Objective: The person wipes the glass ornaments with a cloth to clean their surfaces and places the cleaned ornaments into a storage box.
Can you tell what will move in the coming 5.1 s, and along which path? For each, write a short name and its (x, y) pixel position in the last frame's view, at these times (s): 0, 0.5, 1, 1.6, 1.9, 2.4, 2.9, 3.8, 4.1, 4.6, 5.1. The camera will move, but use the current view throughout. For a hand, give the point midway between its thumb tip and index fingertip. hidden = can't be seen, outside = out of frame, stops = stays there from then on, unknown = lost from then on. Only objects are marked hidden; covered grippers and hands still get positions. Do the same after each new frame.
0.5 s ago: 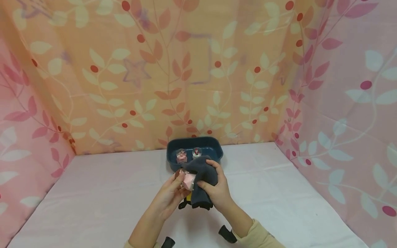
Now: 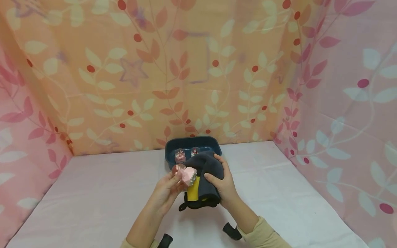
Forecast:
glass globe ornament with pink base: (185, 175) (188, 172) (189, 174) (188, 161) (193, 156) (207, 153) stops
gray and yellow cleaning cloth: (202, 180) (200, 179) (201, 179) (225, 177) (233, 181) (238, 189) (239, 190) (223, 184) (209, 181) (222, 183) (222, 183)
left hand: (182, 171) (184, 170) (184, 170) (183, 158) (191, 152) (206, 152) (209, 152) (196, 156) (178, 160) (155, 177) (135, 189)
right hand: (208, 166) (203, 164) (206, 166) (232, 158) (239, 163) (244, 169) (245, 171) (226, 164) (214, 164) (235, 172) (240, 169)

